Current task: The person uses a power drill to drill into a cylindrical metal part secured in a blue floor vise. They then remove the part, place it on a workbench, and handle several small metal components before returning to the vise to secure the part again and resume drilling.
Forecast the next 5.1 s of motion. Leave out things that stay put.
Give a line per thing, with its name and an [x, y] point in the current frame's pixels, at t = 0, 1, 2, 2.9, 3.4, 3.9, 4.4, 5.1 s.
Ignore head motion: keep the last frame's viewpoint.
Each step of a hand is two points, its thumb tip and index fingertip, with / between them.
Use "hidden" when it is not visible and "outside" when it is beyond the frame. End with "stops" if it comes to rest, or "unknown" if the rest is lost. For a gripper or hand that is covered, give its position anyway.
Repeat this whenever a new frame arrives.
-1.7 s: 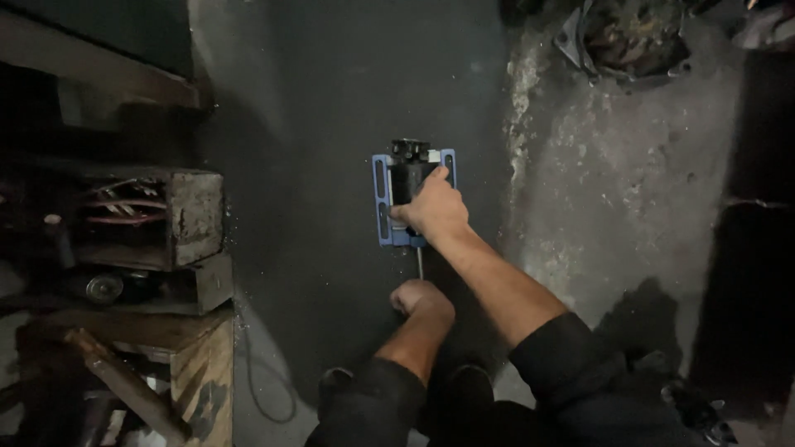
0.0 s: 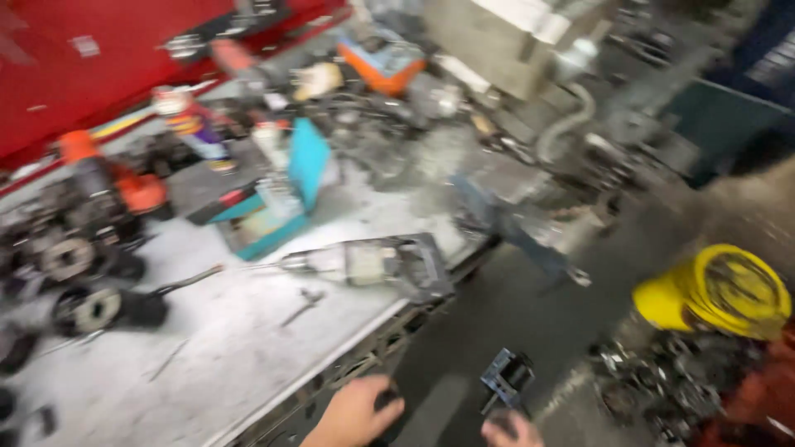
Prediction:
corded grey and black power drill: [369, 262] [340, 301] [537, 378] [556, 397] [623, 359] [559, 381] [535, 378] [522, 348]
left hand: [398, 408]/[390, 398] [289, 286]/[330, 291] [527, 350]/[531, 388] [500, 388]/[504, 385] [486, 384]/[483, 375] [426, 386]/[404, 390] [404, 406]/[389, 418] [510, 357]/[494, 358]

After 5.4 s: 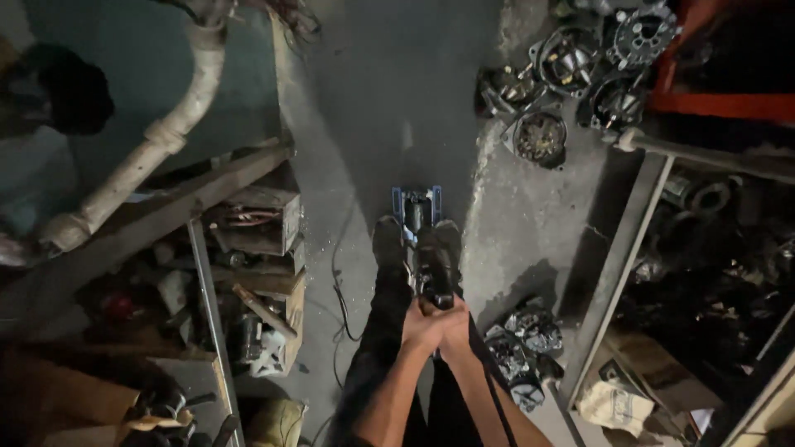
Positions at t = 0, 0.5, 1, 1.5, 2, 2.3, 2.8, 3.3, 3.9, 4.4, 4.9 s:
left hand: [460, 312]/[436, 295] [472, 295]/[451, 294] [451, 298]/[437, 288] [463, 301]/[444, 296] [467, 292]/[447, 285] stops
right hand: [430, 304]/[429, 302] [443, 292]/[444, 291] [422, 298]/[431, 290] [432, 300]/[437, 296] [435, 294]/[440, 291] [443, 293]/[444, 290] [438, 294]/[441, 291] [445, 291]/[457, 285] [446, 289]/[449, 288] [440, 293]/[443, 291] [449, 290]/[444, 288]

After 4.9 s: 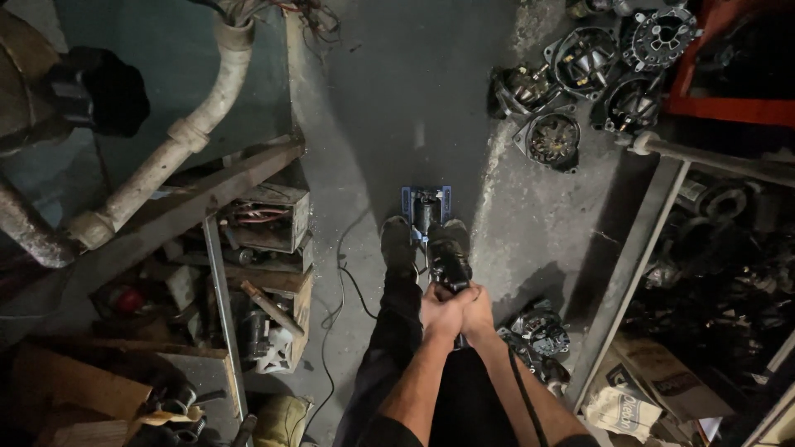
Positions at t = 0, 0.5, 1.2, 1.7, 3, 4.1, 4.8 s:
corded grey and black power drill: [448, 262] [448, 262] [447, 260] [449, 259] [430, 268] [467, 337] [512, 419]
left hand: [473, 290]/[454, 293] [473, 290]/[454, 282] [472, 288]/[454, 290] [473, 288]/[456, 288] [450, 302]/[430, 296] [492, 407]/[480, 367] [487, 431]/[492, 428]
right hand: [454, 289]/[449, 286] [446, 289]/[452, 287] [448, 287]/[454, 285] [452, 286]/[455, 283] [423, 301]/[437, 291] [465, 391]/[469, 369] outside/[522, 443]

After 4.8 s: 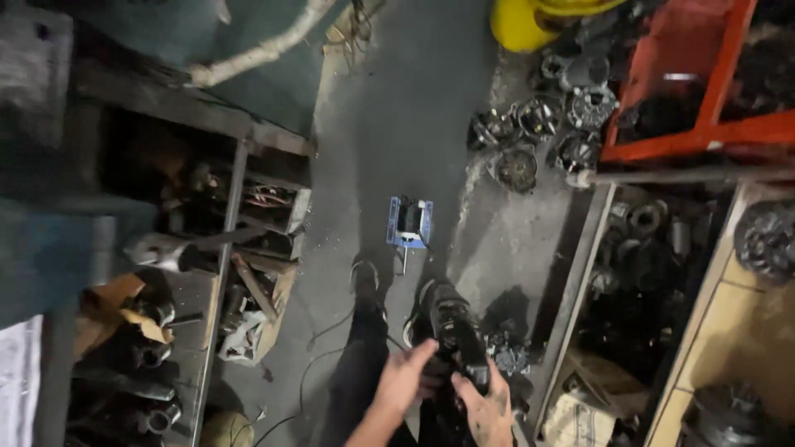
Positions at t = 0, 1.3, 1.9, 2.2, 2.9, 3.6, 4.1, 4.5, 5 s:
corded grey and black power drill: [452, 338] [494, 256] [502, 265] [492, 266] [483, 262] [480, 266] [485, 256] [475, 241] [460, 249]
black cylindrical metal part with strap: [409, 217] [409, 217] [409, 217] [409, 217] [404, 200] [404, 196] [390, 192] [374, 178] [383, 177]
left hand: [429, 345]/[436, 354] [398, 235]/[398, 218] [408, 227]/[402, 219] [419, 222]/[404, 225] [410, 204]/[380, 205] [417, 204]/[398, 200] [396, 202]/[393, 185] [384, 183]/[371, 162] [366, 167]/[377, 152]
right hand: [455, 376]/[460, 360] [498, 301]/[508, 282] [505, 310]/[517, 294] [495, 308]/[504, 296] [488, 299]/[496, 287] [484, 299]/[488, 293] [485, 283]/[491, 273] [469, 278]/[480, 263] [448, 301]/[449, 277]

